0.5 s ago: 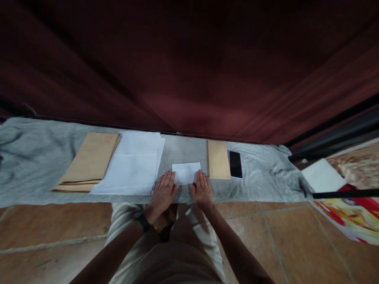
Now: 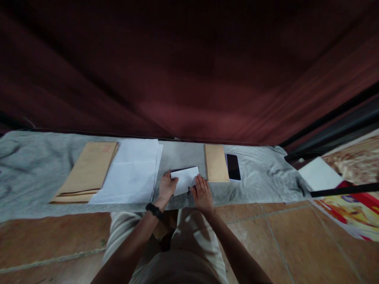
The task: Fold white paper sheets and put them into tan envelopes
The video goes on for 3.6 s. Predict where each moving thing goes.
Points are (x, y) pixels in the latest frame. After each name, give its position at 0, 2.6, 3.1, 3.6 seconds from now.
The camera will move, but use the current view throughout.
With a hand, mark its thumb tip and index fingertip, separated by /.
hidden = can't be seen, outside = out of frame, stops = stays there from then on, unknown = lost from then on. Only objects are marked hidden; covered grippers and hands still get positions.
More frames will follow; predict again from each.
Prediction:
tan envelope: (90, 166) hidden (141, 180) (158, 180)
right hand: (193, 189)/(195, 177) (179, 186)/(180, 176) (162, 191)/(161, 187) (169, 185)/(168, 182)

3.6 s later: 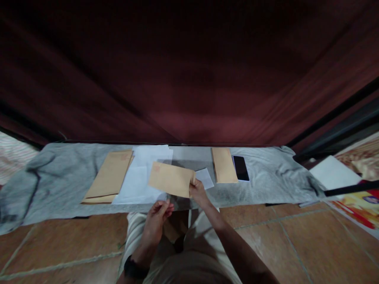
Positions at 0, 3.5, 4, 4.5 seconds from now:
tan envelope: (172, 180) (179, 227) (165, 206) (158, 201)
left hand: (170, 202)/(166, 204) (179, 236)/(190, 214) (166, 213)/(160, 190) (161, 208)/(156, 188)

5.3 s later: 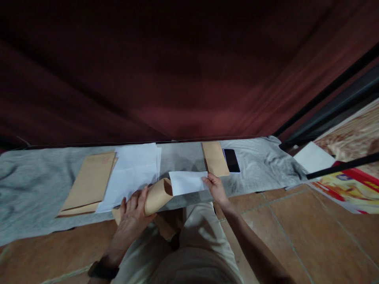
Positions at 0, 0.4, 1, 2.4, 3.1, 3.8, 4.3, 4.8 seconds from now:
folded white paper: (189, 182) (186, 187) (184, 190) hidden hidden hidden hidden hidden
tan envelope: (147, 202) (147, 203) (153, 200) (167, 185) (171, 180) (181, 172) stops
left hand: (152, 210)/(145, 188) (150, 210)/(147, 189) (156, 207)/(156, 186) unknown
right hand: (203, 179)/(202, 182) (200, 180)/(196, 183) (191, 188)/(192, 194) (192, 186)/(192, 195) (193, 187)/(189, 182) (194, 183)/(192, 172) (187, 187)/(186, 176) (187, 186)/(185, 176)

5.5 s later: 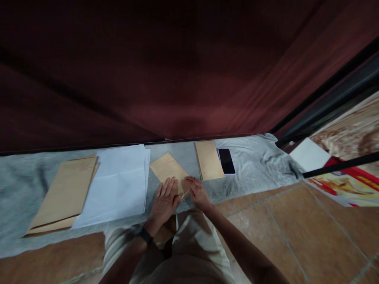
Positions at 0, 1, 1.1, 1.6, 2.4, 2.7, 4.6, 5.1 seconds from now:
tan envelope: (171, 175) (172, 175) (172, 175) (172, 175) (172, 174) (171, 174) (173, 170) (179, 172)
left hand: (179, 196)/(179, 183) (176, 206)/(181, 203) (174, 208)/(181, 202) (174, 206)/(179, 201) (174, 201)/(176, 196) (181, 212)/(182, 197) unknown
right hand: (191, 190)/(183, 180) (193, 192)/(190, 191) (193, 193)/(189, 192) (191, 192)/(188, 191) (180, 210)/(176, 195) (184, 205)/(180, 191) (187, 194)/(185, 184) (186, 188)/(184, 193)

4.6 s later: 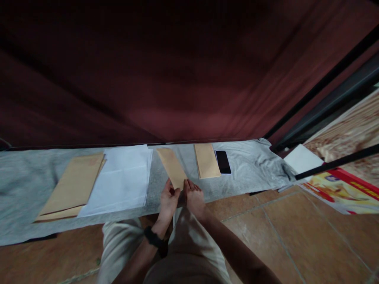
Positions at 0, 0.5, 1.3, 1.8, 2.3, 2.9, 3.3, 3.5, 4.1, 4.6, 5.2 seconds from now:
right hand: (185, 191)/(184, 182) (184, 184)/(182, 189) (179, 200)/(178, 186) (179, 199)/(179, 185) (179, 199)/(178, 184) (179, 199)/(179, 185) (182, 201)/(180, 189) (186, 200)/(185, 188) (179, 203)/(178, 189) (186, 198)/(185, 186) (181, 202)/(180, 188)

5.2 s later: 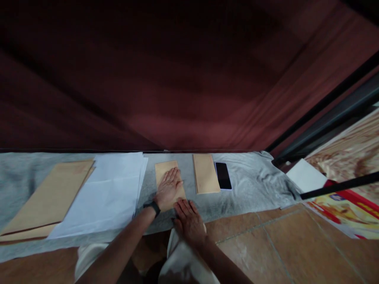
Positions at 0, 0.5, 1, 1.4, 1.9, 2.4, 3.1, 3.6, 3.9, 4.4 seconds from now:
tan envelope: (170, 184) (171, 185) (170, 184) (171, 182) (170, 184) (170, 181) (167, 192) stops
left hand: (181, 183)/(180, 172) (177, 173)/(177, 165) (175, 208)/(179, 195) (166, 213)/(173, 202) (168, 213)/(176, 201) (160, 208)/(165, 203) (167, 218)/(161, 223) (163, 215)/(157, 218) (164, 212)/(163, 214) (163, 213)/(161, 216)
right hand: (175, 221)/(175, 205) (174, 221)/(175, 205) (182, 215)/(182, 201) (178, 214)/(179, 200) (185, 215)/(185, 201) (192, 199)/(189, 194) (171, 213)/(172, 206) (181, 202)/(180, 196) (173, 225)/(166, 211) (178, 224)/(177, 208)

